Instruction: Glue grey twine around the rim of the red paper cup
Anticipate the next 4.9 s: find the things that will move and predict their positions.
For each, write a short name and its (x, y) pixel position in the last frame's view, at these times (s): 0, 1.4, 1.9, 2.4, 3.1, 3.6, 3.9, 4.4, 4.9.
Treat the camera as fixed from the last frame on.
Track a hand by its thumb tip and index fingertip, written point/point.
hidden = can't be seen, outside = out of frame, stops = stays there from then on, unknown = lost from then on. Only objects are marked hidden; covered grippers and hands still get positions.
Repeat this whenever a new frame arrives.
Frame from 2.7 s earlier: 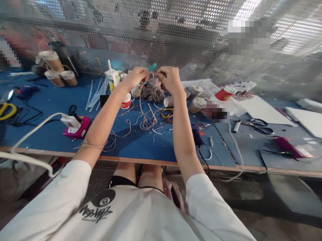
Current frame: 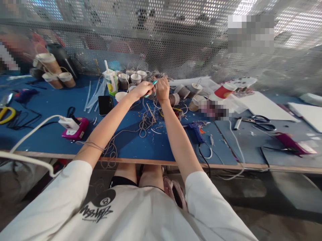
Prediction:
grey twine bundle: (156, 84) (155, 81) (157, 70) (155, 66) (153, 89) (154, 90) (151, 84) (158, 75) (158, 77)
left hand: (155, 80)/(153, 90) (144, 103)/(139, 104) unknown
right hand: (154, 80)/(151, 82) (162, 75)/(157, 73) (153, 74)/(149, 72) (152, 73)/(148, 71) (159, 82)/(156, 80) (160, 81)/(157, 83) (158, 75)/(156, 74) (153, 74)/(152, 71) (152, 74)/(150, 70)

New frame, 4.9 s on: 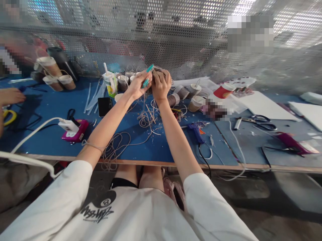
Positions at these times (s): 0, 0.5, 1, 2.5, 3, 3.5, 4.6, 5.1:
grey twine bundle: (155, 79) (152, 85) (152, 88) (155, 89) stops
scissors with yellow and red handles: (177, 114) (177, 114) (177, 114) (177, 114) (177, 114) (177, 114) (177, 114) (165, 113)
left hand: (147, 64)/(146, 80) (134, 44)/(134, 65) (132, 40)/(135, 68) (76, 48)/(88, 76) (111, 41)/(105, 49) (135, 65)/(130, 68) (142, 92)/(139, 95) (134, 106)/(126, 107)
right hand: (151, 76)/(149, 72) (155, 76)/(154, 72) (156, 82)/(154, 76) (164, 79)/(160, 79) (165, 74)/(164, 77) unknown

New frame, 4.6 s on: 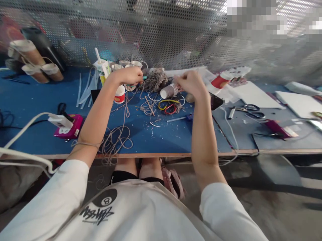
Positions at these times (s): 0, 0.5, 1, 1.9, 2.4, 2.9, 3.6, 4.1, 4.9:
grey twine bundle: (155, 80) (155, 80) (155, 80) (155, 80) (155, 80) (155, 80) (152, 81) (153, 80) (151, 85)
scissors with yellow and red handles: (169, 106) (164, 105) (181, 103) (177, 91) (195, 93) (179, 89) (162, 85) (165, 84) (165, 85)
left hand: (140, 82)/(137, 86) (132, 98)/(124, 100) (152, 103)/(150, 100) (150, 89)/(147, 88) (148, 92)/(147, 96) (144, 75)/(146, 83) (147, 74)/(152, 75) (148, 73)/(153, 77) (156, 76)/(149, 81)
right hand: (173, 76)/(176, 88) (162, 105)/(169, 102) (180, 100)/(180, 101) (166, 83)/(173, 90) (182, 82)/(187, 91) unknown

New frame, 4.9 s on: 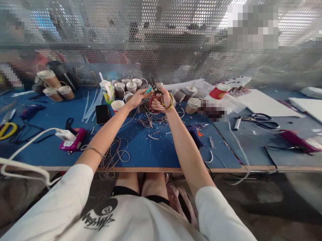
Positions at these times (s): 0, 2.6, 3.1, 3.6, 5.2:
grey twine bundle: (148, 99) (156, 97) stops
length of grey twine: (115, 154) (116, 151) (112, 149) (110, 147) (123, 140)
scissors with yellow and red handles: (159, 99) (176, 82) (178, 122) (180, 126) (180, 126)
left hand: (152, 91)/(146, 96) (134, 107)/(135, 106) (138, 97)/(135, 101) (134, 97)/(133, 104) (122, 130)/(117, 129)
right hand: (161, 82)/(161, 100) (180, 82)/(184, 83) (180, 117)/(181, 116) (182, 110)/(186, 109) (170, 88)/(174, 85)

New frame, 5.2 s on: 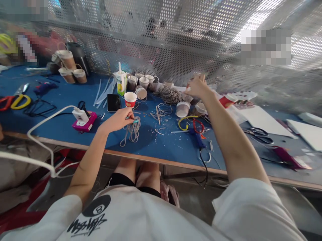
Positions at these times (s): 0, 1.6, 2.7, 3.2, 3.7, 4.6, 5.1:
length of grey twine: (132, 130) (155, 88) (155, 93) stops
red paper cup: (130, 100) (130, 100) (130, 100) (133, 100) (150, 112) (150, 120) (149, 120)
blue hot glue gun: (197, 137) (197, 137) (197, 137) (197, 137) (197, 137) (197, 137) (210, 135)
left hand: (133, 120)/(129, 119) (165, 81)/(164, 75) (150, 113)/(151, 113) (138, 101)/(130, 87) (146, 110)/(143, 102) (148, 124)/(145, 101) (148, 123)/(147, 108)
right hand: (183, 90)/(186, 87) (158, 108)/(159, 112) unknown

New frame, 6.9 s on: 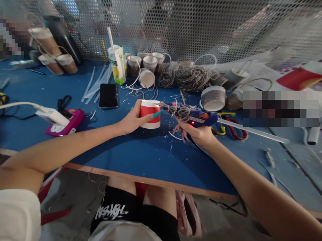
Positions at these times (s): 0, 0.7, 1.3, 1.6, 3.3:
red paper cup: (150, 114) (150, 113) (149, 112) (147, 109) (134, 95)
left hand: (157, 114)/(150, 106) (155, 114)/(149, 106) (155, 114)/(147, 103) (154, 114)/(145, 98) (134, 89)/(129, 89)
right hand: (173, 120)/(182, 128) (170, 119)/(178, 125) (170, 119)/(176, 123) (170, 118)/(178, 124) (159, 103)/(162, 110)

